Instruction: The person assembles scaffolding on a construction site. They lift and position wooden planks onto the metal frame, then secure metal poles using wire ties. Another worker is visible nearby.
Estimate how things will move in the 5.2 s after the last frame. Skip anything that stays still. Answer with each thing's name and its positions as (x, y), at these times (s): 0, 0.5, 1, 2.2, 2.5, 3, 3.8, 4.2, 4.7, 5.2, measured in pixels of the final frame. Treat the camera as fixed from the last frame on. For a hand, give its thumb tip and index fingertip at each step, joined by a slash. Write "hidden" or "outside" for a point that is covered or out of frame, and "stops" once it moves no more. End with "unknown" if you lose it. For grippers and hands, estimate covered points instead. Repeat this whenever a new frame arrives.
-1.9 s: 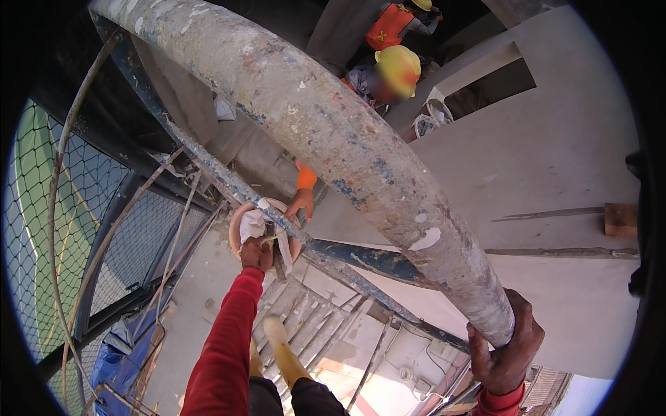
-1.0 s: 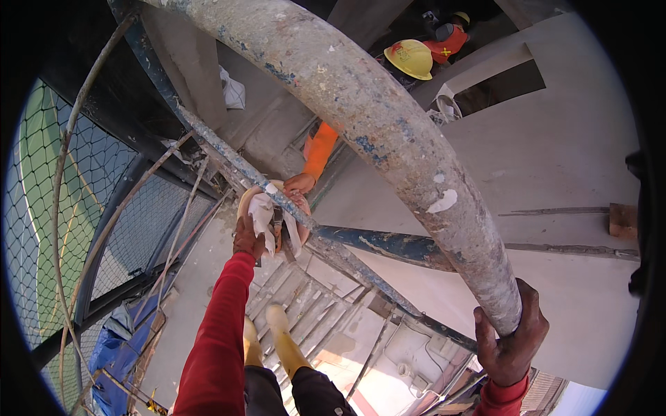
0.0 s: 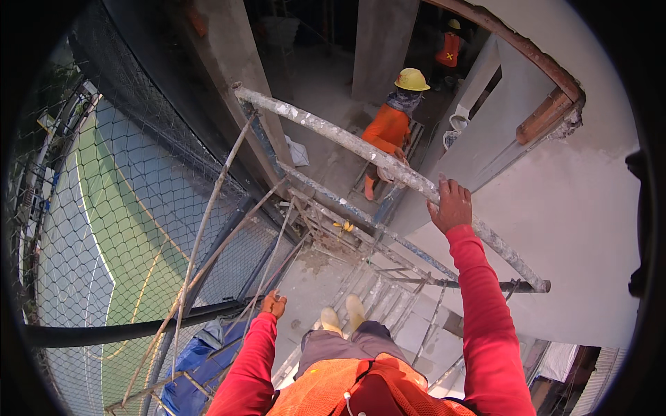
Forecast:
left hand: (284, 297)/(278, 291) (280, 334)/(277, 324) (446, 265)/(456, 254) (503, 267)/(514, 248) (503, 268)/(514, 247) (500, 267)/(513, 247) (500, 271)/(511, 249) stops
right hand: (433, 201)/(442, 178) (405, 372)/(413, 365) (481, 330)/(480, 328) (506, 282)/(500, 292) (526, 293)/(521, 293) (506, 301)/(499, 302) (514, 296)/(514, 294) stops

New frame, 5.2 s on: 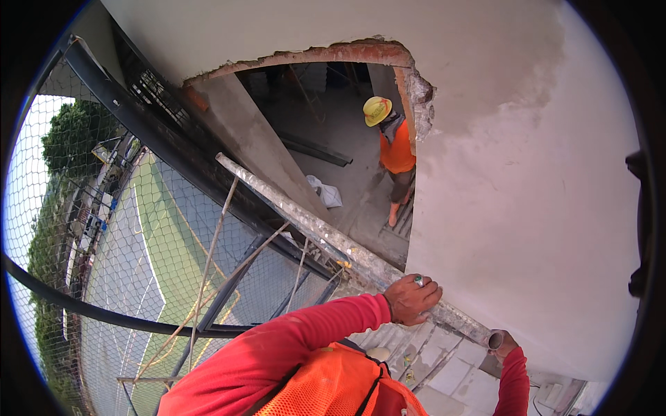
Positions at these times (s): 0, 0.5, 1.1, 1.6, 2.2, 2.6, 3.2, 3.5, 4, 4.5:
thin metal tie wire: hidden hidden (485, 334) (432, 337) (445, 326) (439, 326) (437, 326) (444, 327) (449, 327) (450, 327)
left hand: (426, 313)/(440, 289) (421, 311)/(433, 289) (417, 305)/(431, 283) (412, 342)/(430, 333) (459, 306)/(459, 304) (472, 297)/(475, 298) (456, 314)/(458, 304) (450, 322)/(457, 318) (444, 323)/(458, 329) (443, 318)/(446, 319)
right hand: (484, 344)/(487, 341) (476, 346)/(478, 344) (466, 354)/(472, 349) (434, 343)/(437, 338) (428, 347)/(431, 346) (426, 348)/(428, 345) (428, 341)/(426, 335) (424, 337)/(427, 334) (442, 331)/(465, 329) (460, 342)/(451, 331)

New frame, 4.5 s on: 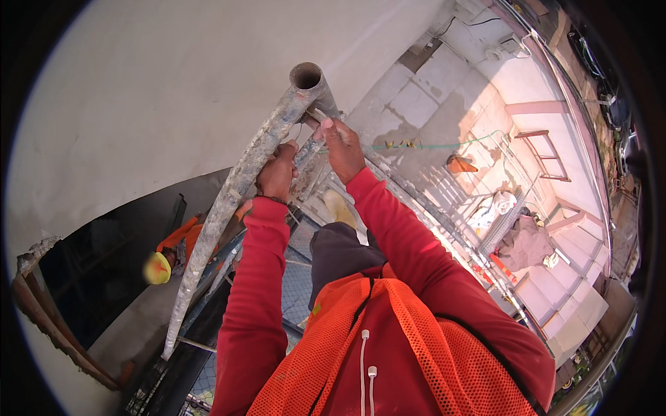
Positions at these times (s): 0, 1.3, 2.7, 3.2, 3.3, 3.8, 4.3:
thin metal tie wire: (305, 133) (307, 183) (266, 146) (265, 153) (264, 154) (259, 153) (258, 153)
left hand: (291, 143)/(296, 137) (299, 196)/(299, 193) (265, 149)/(280, 136) (258, 155)/(268, 150) (255, 159)/(266, 152) (260, 158)/(272, 154) (320, 192)/(321, 179)
right hand: (325, 122)/(312, 132) (320, 176)/(329, 173) (277, 145)/(273, 156) (286, 166)/(284, 156) (285, 159)/(285, 150) (271, 149)/(278, 127) (337, 146)/(345, 131)

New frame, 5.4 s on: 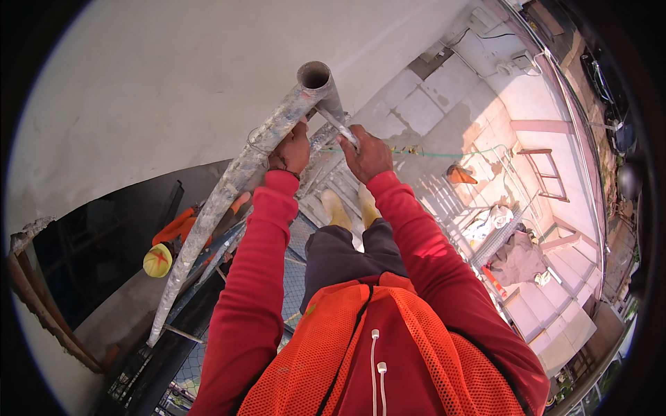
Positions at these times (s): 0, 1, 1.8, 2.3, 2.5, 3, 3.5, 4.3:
left hand: (303, 118)/(308, 124) (323, 186)/(326, 186) (326, 179)/(324, 175) (331, 137)/(331, 134) (337, 132)/(338, 129) (343, 129)/(341, 125) (357, 123)/(353, 116) (361, 130)/(354, 122)
right hand: (341, 139)/(352, 134) (337, 166)/(345, 153) (358, 110)/(357, 111) (350, 113)/(349, 109) (348, 109)/(346, 106) (353, 113)/(351, 111) (357, 115)/(353, 111) (351, 113)/(350, 113)

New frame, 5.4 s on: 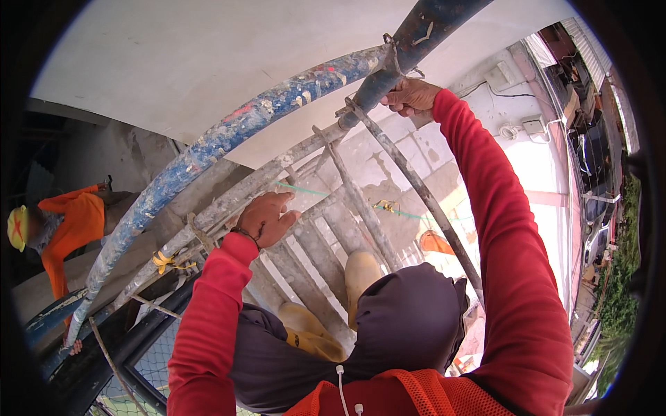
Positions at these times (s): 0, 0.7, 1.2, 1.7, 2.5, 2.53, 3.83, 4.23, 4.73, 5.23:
thin metal tie wire: (375, 102) (373, 109) (329, 148) (367, 159) (310, 187) (312, 198) (298, 112) (298, 130) (292, 116) (282, 126)
left hand: (295, 215)/(288, 197) (289, 216)/(282, 196) (290, 171)/(287, 160) (299, 170)/(289, 147) (316, 202)/(319, 207) (322, 209)/(323, 212) (290, 126)/(285, 126) (310, 179)/(302, 161) (278, 147)/(283, 151) (305, 201)/(319, 219)
right hand: (380, 99)/(382, 99) (386, 114)/(394, 116) (327, 176)/(326, 168) (409, 185)/(398, 178) (323, 227)/(335, 214) (317, 217)/(320, 207) (326, 141)/(316, 134) (286, 130)/(284, 128) (306, 130)/(305, 133) (287, 132)/(285, 161)

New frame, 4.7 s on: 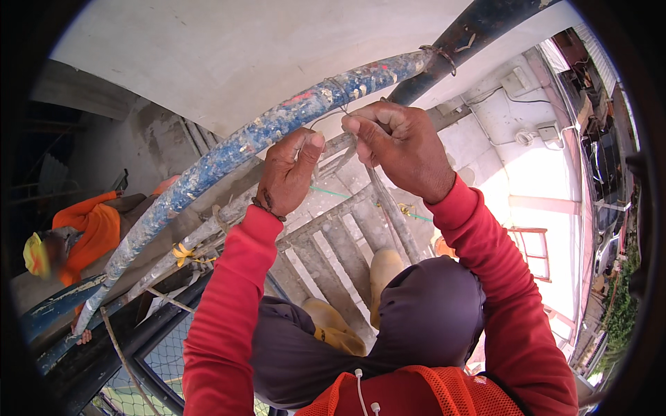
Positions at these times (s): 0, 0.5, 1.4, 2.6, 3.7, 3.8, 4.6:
left hand: (323, 139)/(323, 144) (354, 189)/(364, 209) (364, 104)/(370, 115) (360, 118)/(360, 131) (271, 391)/(259, 378) outside outside
right hand: (354, 122)/(350, 127) (332, 125)/(327, 154) (416, 154)/(427, 170) (399, 183)/(409, 196) (408, 278)/(428, 228) outside/(248, 382) unknown

